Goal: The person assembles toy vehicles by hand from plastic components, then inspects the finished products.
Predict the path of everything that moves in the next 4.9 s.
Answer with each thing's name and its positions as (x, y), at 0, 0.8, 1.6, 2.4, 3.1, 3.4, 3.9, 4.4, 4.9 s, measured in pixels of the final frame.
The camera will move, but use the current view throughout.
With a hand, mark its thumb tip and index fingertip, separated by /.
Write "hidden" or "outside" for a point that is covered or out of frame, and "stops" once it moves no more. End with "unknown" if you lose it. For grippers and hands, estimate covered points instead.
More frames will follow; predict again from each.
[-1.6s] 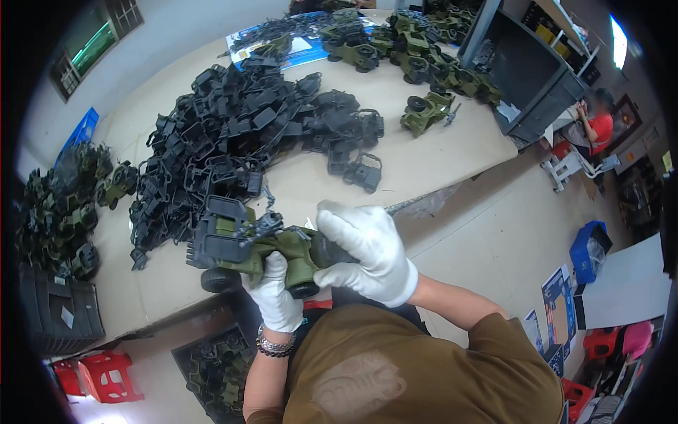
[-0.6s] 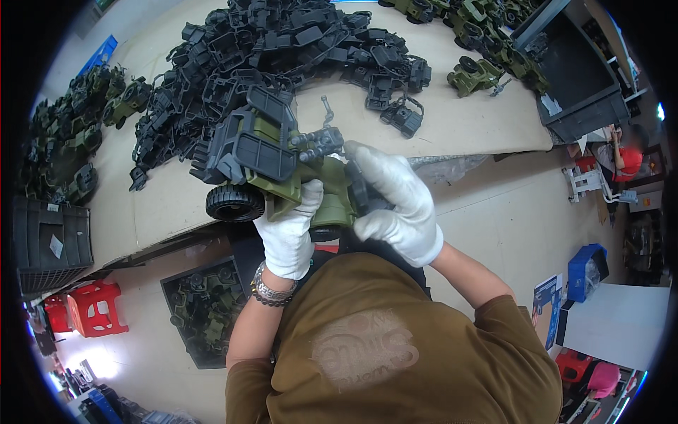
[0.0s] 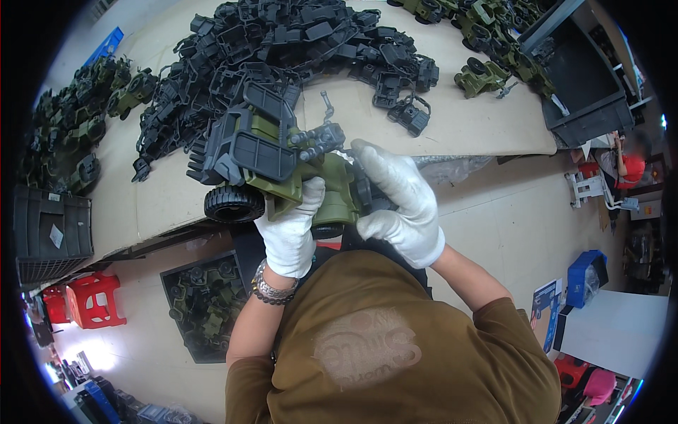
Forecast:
green toy jeep: (281, 170) (286, 171) (240, 183) hidden hidden hidden hidden hidden hidden
green toy jeep: (482, 77) (482, 77) (482, 77) (486, 75) (317, 178) (313, 177) (311, 175) (266, 173) (273, 165)
black plastic seat frame: (409, 116) (409, 116) (409, 116) (409, 116) (412, 112) (429, 116) (433, 116) stops
black plastic seat frame: hidden hidden hidden hidden hidden hidden (415, 91) (365, 141) (341, 170)
left hand: (318, 187)/(282, 159) (313, 203)/(283, 169) (228, 205)/(249, 182) (175, 287)/(182, 285) (304, 160)/(322, 151) (298, 158)/(315, 147) (299, 159)/(312, 146) (256, 157)/(267, 144) (294, 166)/(276, 149)
right hand: (363, 243)/(362, 150) (356, 249)/(358, 152) (265, 259)/(294, 179) (483, 72)/(502, 73) (405, 123)/(425, 89) (448, 123)/(450, 91) (410, 107)/(427, 92) (365, 145)/(355, 108) (342, 167)/(331, 140)

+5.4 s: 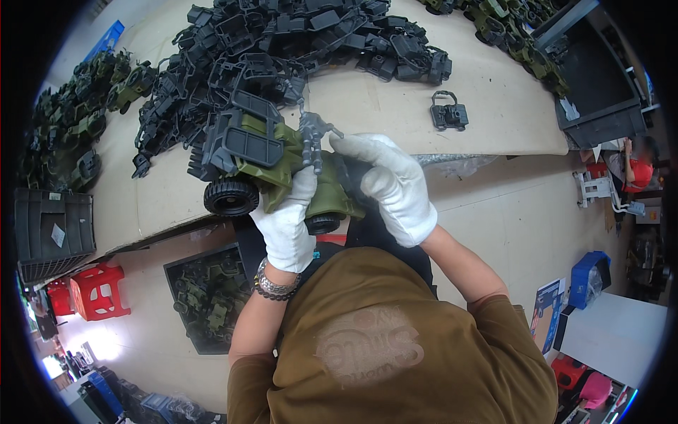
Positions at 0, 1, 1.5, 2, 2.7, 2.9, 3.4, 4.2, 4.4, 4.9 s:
green toy jeep: (281, 170) (277, 169) (284, 164) (199, 232) hidden hidden hidden hidden hidden hidden
green toy jeep: hidden hidden hidden hidden outside outside (498, 12) (385, 248) (317, 215) (279, 221)
green toy jeep: hidden hidden hidden hidden outside (421, 4) (485, 70) stops
black plastic seat frame: (353, 178) (355, 197) (313, 204) (214, 242) hidden hidden hidden hidden hidden hidden
left hand: (309, 176)/(280, 150) (303, 194)/(304, 176) (232, 183)/(263, 155) (194, 253)/(198, 228) (163, 282)/(164, 278) (162, 286)/(162, 286) (135, 260)/(123, 267) (371, 221)/(403, 208) (288, 206)/(333, 186) (254, 222)/(297, 178)
right hand: (361, 177)/(341, 146) (340, 258)/(348, 144) (289, 254)/(307, 177) (311, 249)/(269, 89) outside outside (500, 49)/(513, 38) (456, 214)/(430, 123) (456, 123)/(456, 86) (433, 116)/(440, 98)

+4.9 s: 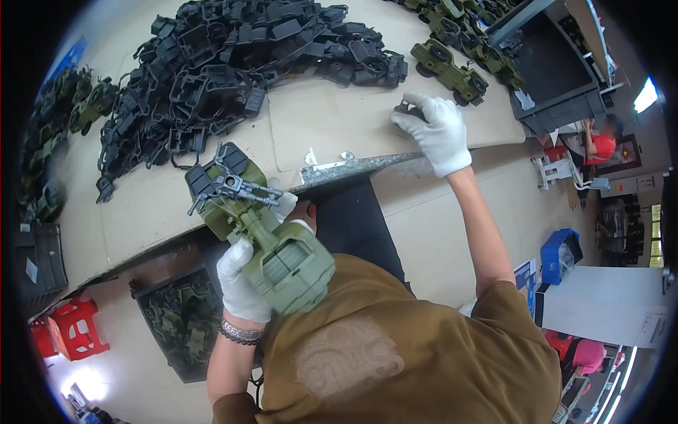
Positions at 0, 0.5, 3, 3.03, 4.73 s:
green toy jeep: (260, 233) (259, 181) (194, 342) (200, 353) hidden
green toy jeep: (448, 71) (448, 71) (496, 80) (486, 74) (275, 225)
black plastic seat frame: (410, 114) (392, 126) hidden hidden hidden
left hand: (236, 236)/(272, 187) (255, 171)/(265, 153) (187, 347)/(189, 341) (191, 353)/(194, 346) (239, 185)/(318, 202)
right hand: (401, 117)/(408, 99) (381, 140)/(388, 107) (491, 82)/(498, 75) (488, 80)/(497, 73) (331, 193)/(316, 177)

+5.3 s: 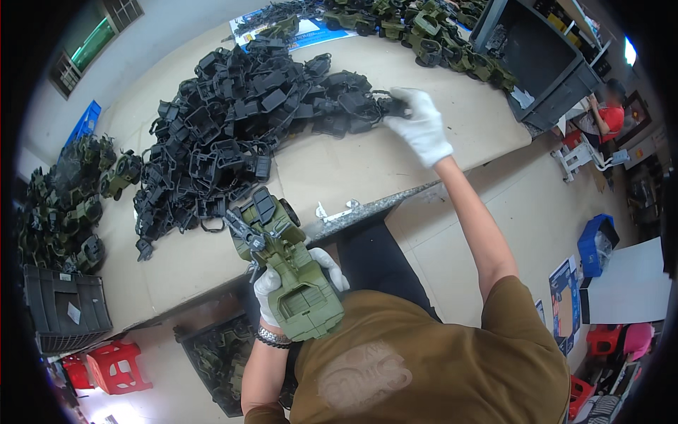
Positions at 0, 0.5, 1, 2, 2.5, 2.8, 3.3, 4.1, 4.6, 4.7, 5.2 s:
green toy jeep: (284, 265) (290, 250) (269, 226) (257, 236) (224, 269) (188, 324) hidden hidden hidden hidden hidden
green toy jeep: (278, 32) (278, 32) (278, 32) (278, 32) (278, 32) (278, 32) (277, 35) (389, 46) (333, 227) (311, 229) (279, 238)
black plastic seat frame: (392, 107) (427, 147) (342, 237) (324, 244) (237, 298) (211, 313) hidden hidden hidden hidden hidden
left hand: (264, 272)/(319, 225) (270, 255)/(304, 209) (291, 227)/(283, 209) (295, 246)/(287, 230) (224, 273)/(249, 246) (181, 322)/(187, 297) (199, 365)/(211, 370) (201, 279)/(193, 267) (318, 252)/(334, 221) (293, 248)/(313, 216) (257, 238)/(287, 216)
right hand: (387, 126)/(396, 91) (422, 117)/(437, 98) (352, 243)/(324, 202) (349, 262)/(312, 217) (257, 332)/(264, 261) (234, 236)/(235, 168) (290, 34)/(285, 23) (361, 12)/(371, 13) (321, 138)/(314, 147) (340, 120)/(339, 93) (399, 116)/(412, 104)

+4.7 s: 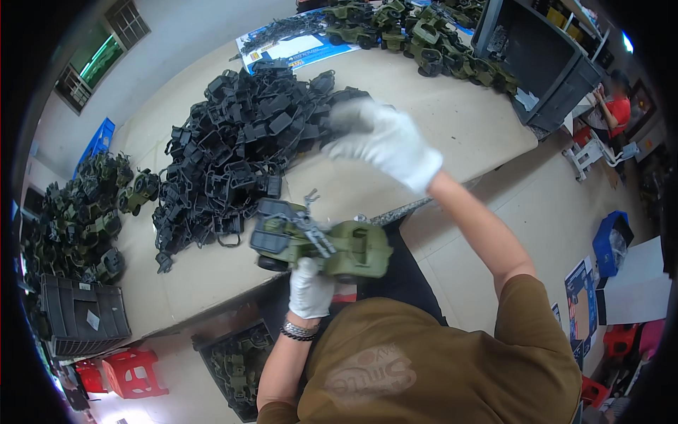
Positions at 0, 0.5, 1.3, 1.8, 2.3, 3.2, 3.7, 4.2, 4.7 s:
green toy jeep: (320, 244) (290, 253) (287, 243) (275, 251) (285, 237) (210, 403) (260, 418) hidden hidden
green toy jeep: hidden hidden hidden hidden hidden hidden hidden (382, 53) (396, 71)
green toy jeep: hidden hidden hidden hidden hidden hidden hidden (391, 33) (411, 39)
black plastic seat frame: hidden (417, 139) (378, 193) (341, 256) (347, 245) hidden hidden hidden hidden
left hand: (302, 262)/(321, 232) (270, 253)/(298, 231) (292, 240)/(293, 224) (294, 248)/(295, 234) (297, 245)/(296, 227) (214, 397)/(218, 392) (255, 414)/(265, 417) (232, 410)/(224, 415) (169, 324)/(155, 321)
right hand: (341, 140)/(338, 115) (401, 130)/(413, 116) (367, 224)/(357, 172) (334, 290)/(312, 217) (347, 297)/(316, 199) (255, 344)/(224, 285) (342, 176)/(343, 152) (375, 76)/(391, 57) (430, 55)/(414, 58)

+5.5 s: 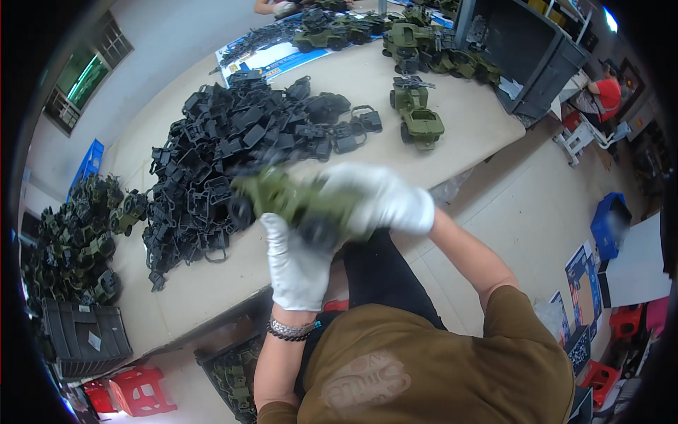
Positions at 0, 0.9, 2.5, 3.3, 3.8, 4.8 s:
green toy jeep: (297, 204) (272, 252) (246, 254) (182, 364) (251, 414) hidden
green toy jeep: (415, 111) (415, 111) (415, 111) (415, 111) (426, 78) (459, 94)
black plastic seat frame: (367, 120) (387, 112) (305, 302) hidden hidden hidden
left hand: (267, 218)/(309, 190) (264, 250)/(279, 226) (250, 270)/(267, 242) (179, 358)/(181, 347) (256, 410)/(256, 411) (230, 413)/(221, 407)
right hand: (352, 219)/(326, 182) (378, 124)/(385, 110) (316, 360)/(283, 274) (421, 119)/(424, 89) (436, 94)/(439, 63) (445, 111)/(452, 91)

